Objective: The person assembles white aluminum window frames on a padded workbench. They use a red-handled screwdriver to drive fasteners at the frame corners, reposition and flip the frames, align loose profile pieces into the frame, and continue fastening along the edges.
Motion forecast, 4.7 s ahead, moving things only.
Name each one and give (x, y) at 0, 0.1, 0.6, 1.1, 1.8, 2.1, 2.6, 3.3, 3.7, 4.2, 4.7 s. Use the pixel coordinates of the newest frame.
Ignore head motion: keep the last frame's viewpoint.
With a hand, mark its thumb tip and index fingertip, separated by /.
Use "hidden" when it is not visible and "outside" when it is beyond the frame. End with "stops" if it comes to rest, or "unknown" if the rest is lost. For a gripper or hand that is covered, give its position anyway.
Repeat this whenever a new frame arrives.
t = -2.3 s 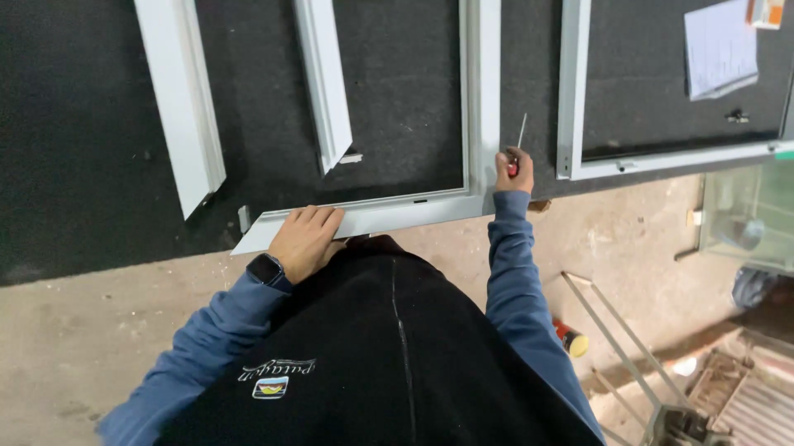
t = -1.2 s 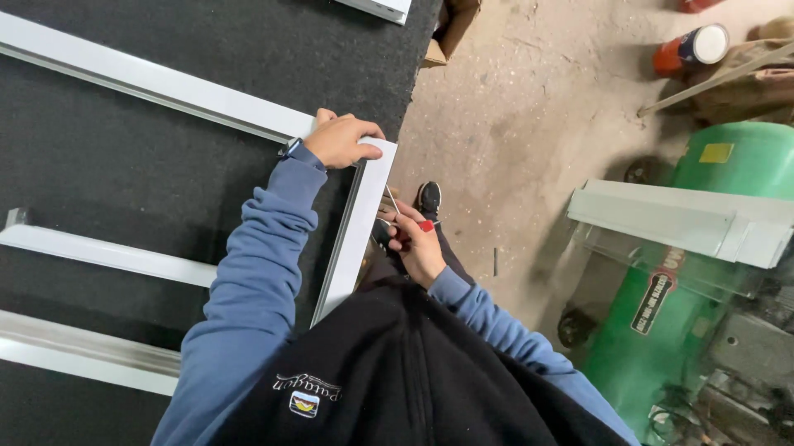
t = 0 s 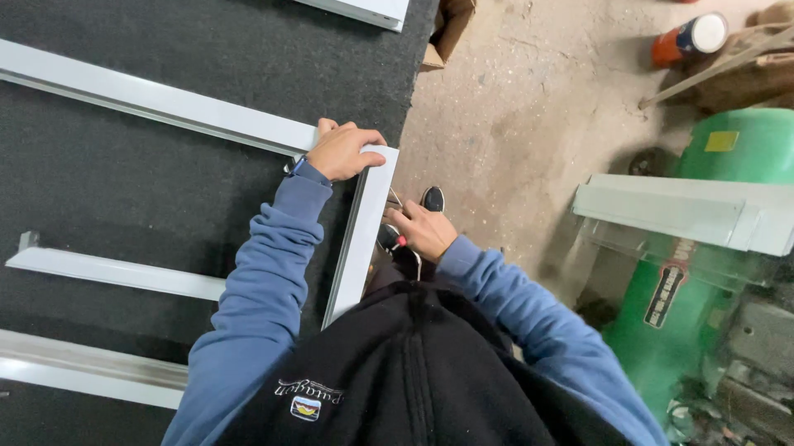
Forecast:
red T-handle screwdriver: (402, 230) (398, 231) (405, 221) (411, 229) (401, 224) (399, 228) (442, 120) (408, 85) (402, 86) (400, 81) (399, 79)
short white aluminum profile: (361, 235) (361, 235) (360, 242) (359, 243) (352, 255) (353, 254) (371, 213) hidden hidden hidden (359, 198)
long white aluminum profile: (149, 99) (157, 98) (152, 110) (139, 102) (132, 107) (125, 98) (206, 74) (227, 99) (229, 96) (226, 89) (232, 93)
left hand: (383, 162)/(383, 152) (383, 160)/(383, 151) (382, 163)/(381, 152) (380, 166)/(379, 154) (378, 169)/(374, 155) (378, 169)/(370, 154) (387, 156)/(368, 137) (365, 156)/(362, 163) (362, 150)/(361, 157) (364, 144)/(363, 154) (355, 146)/(356, 164)
right hand: (402, 222)/(402, 210) (405, 231)/(405, 213) (407, 233)/(404, 211) (407, 235)/(404, 204) (397, 243)/(392, 210) (402, 244)/(392, 231) (435, 135)/(424, 133) (406, 84)/(402, 95) (400, 85)/(396, 96) stops

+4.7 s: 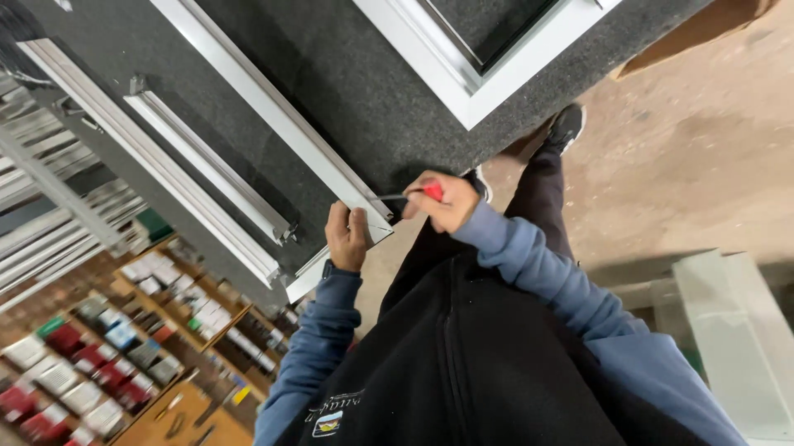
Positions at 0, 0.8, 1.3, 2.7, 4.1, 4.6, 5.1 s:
red T-handle screwdriver: (422, 192) (372, 131) (355, 19) (323, 155) stops
short white aluminum profile: (313, 275) (351, 261) (341, 246) (350, 247) (343, 235) stops
long white aluminum profile: (261, 99) (260, 174) (237, 82) (139, 169) stops
long white aluminum profile: (139, 151) (139, 151) (139, 151) (139, 151) (216, 195) (162, 224) (169, 277)
left hand: (356, 208)/(352, 219) (374, 265)/(364, 258) (364, 258)/(353, 246) (306, 297)/(288, 287) (244, 250)/(235, 251) (220, 294)/(209, 294) (170, 330)/(147, 336)
right hand: (415, 193)/(411, 195) (330, 173)/(343, 168) (317, 88)/(325, 72) (338, 272)/(303, 264) (329, 275)/(296, 258) (271, 281)/(236, 270) (78, 353)/outside

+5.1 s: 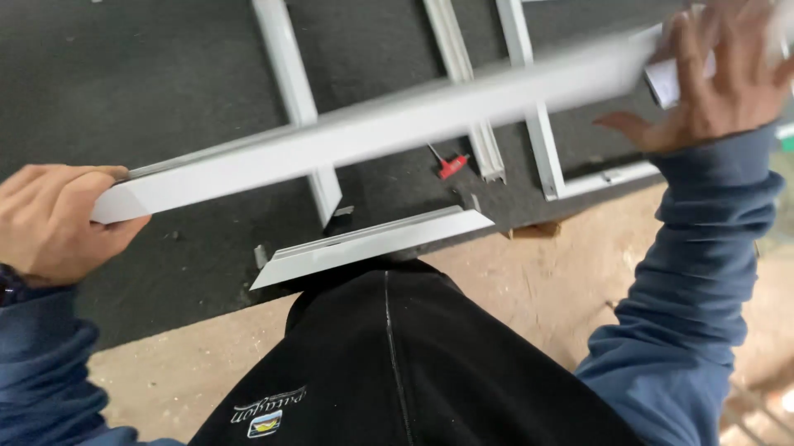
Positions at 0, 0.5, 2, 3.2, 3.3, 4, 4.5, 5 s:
short white aluminum profile: (372, 245) (372, 245) (372, 245) (372, 245) (372, 245) (414, 235) (459, 232) (466, 228)
long white aluminum profile: (457, 62) (457, 62) outside (229, 61) (232, 66) stops
long white aluminum profile: (385, 128) (548, 110) outside (479, 71) (479, 71) (472, 40) (500, 25) (508, 45)
left hand: (141, 202)/(107, 179) (412, 36)/(422, 19) (190, 13)/outside unknown
right hand: (632, 99)/(692, 38) (573, 253)/(600, 250) (462, 63)/(484, 52) (506, 239)/(500, 242) (486, 238)/(476, 241) (496, 226)/(488, 221) (525, 222)/(516, 216) (531, 220)/(524, 212)

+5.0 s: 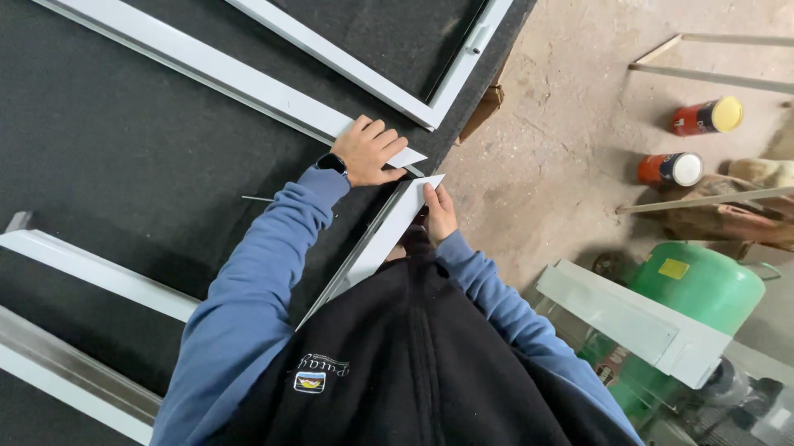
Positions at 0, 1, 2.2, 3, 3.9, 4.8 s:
red T-handle screwdriver: (263, 199) (263, 199) (263, 199) (309, 185) (463, 177) (440, 180)
short white aluminum profile: (376, 250) (377, 249) (362, 263) (345, 296) stops
long white aluminum profile: (217, 68) (248, 91) (245, 98) (266, 114) (302, 92) (259, 151)
left hand: (403, 170)/(401, 140) (390, 174)/(401, 145) (380, 180)/(392, 156) (329, 186)/(311, 160) (358, 123)/(311, 113) (342, 125)/(306, 109)
right hand: (429, 186)/(419, 177) (420, 182)/(411, 172) (407, 188)/(404, 173) (438, 202)/(437, 203) (468, 174)/(451, 167) (446, 171)/(431, 157)

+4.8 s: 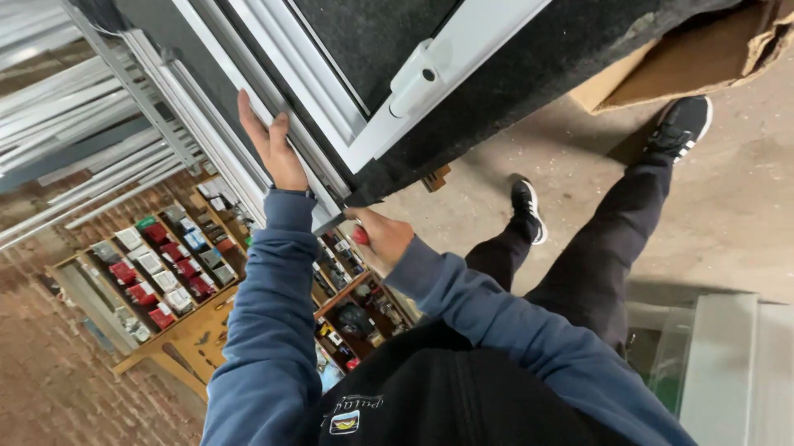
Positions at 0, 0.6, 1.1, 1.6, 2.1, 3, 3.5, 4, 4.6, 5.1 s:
red T-handle screwdriver: (359, 233) (399, 254) (311, 165) (320, 152) stops
short white aluminum profile: (303, 241) (303, 241) (303, 241) (287, 262) (289, 258) (281, 265) (290, 260) stops
long white aluminum profile: (155, 87) (155, 87) (233, 231) (233, 183) (250, 181) (254, 182) (259, 184) (251, 188) (247, 188) (244, 191)
long white aluminum profile: (254, 87) (170, 292) stops
left hand: (279, 120)/(241, 93) (273, 197)/(244, 179) (258, 249)/(248, 249) (258, 207)/(251, 206) (262, 194)/(257, 195) (263, 193)/(260, 190) (268, 191)/(265, 189) (267, 195)/(263, 194) stops
right hand: (356, 235)/(350, 209) (339, 287)/(333, 284) (278, 222)/(266, 211) (293, 274)/(272, 259) (290, 269)/(274, 258) (279, 268)/(266, 260) (287, 266)/(273, 255) (285, 242)/(282, 242) (284, 280)/(276, 279) (268, 264)/(260, 260)

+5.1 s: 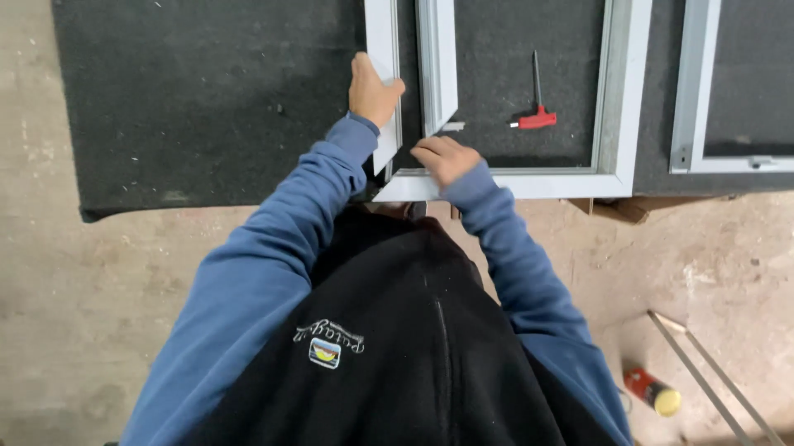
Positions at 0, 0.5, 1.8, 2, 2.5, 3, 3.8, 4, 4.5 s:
red T-handle screwdriver: (540, 113) (540, 113) (540, 113) (540, 113) (540, 113) (540, 113) (483, 99) (371, 186) (397, 203)
short white aluminum profile: (509, 185) (509, 185) (515, 174) (515, 171) (505, 165) (498, 164) (499, 173) stops
long white aluminum profile: (382, 37) (379, 29) (381, 39) (385, 42) (379, 44) (384, 38) (382, 3) (382, 3) (360, 23)
left hand: (398, 79)/(372, 64) (398, 77)/(373, 62) (396, 76)/(372, 63) (396, 83)/(372, 70) (393, 93)/(371, 79) (396, 92)/(373, 77) (395, 142)/(365, 125) (362, 183)/(360, 157) (347, 207)/(345, 191)
right hand: (431, 164)/(417, 150) (399, 149)/(398, 142) (409, 186)/(396, 157) (406, 183)/(396, 155) (411, 167)/(409, 156) (399, 173)/(404, 153) (468, 113)/(473, 94) (385, 183)/(373, 160) (326, 125)/(350, 119)

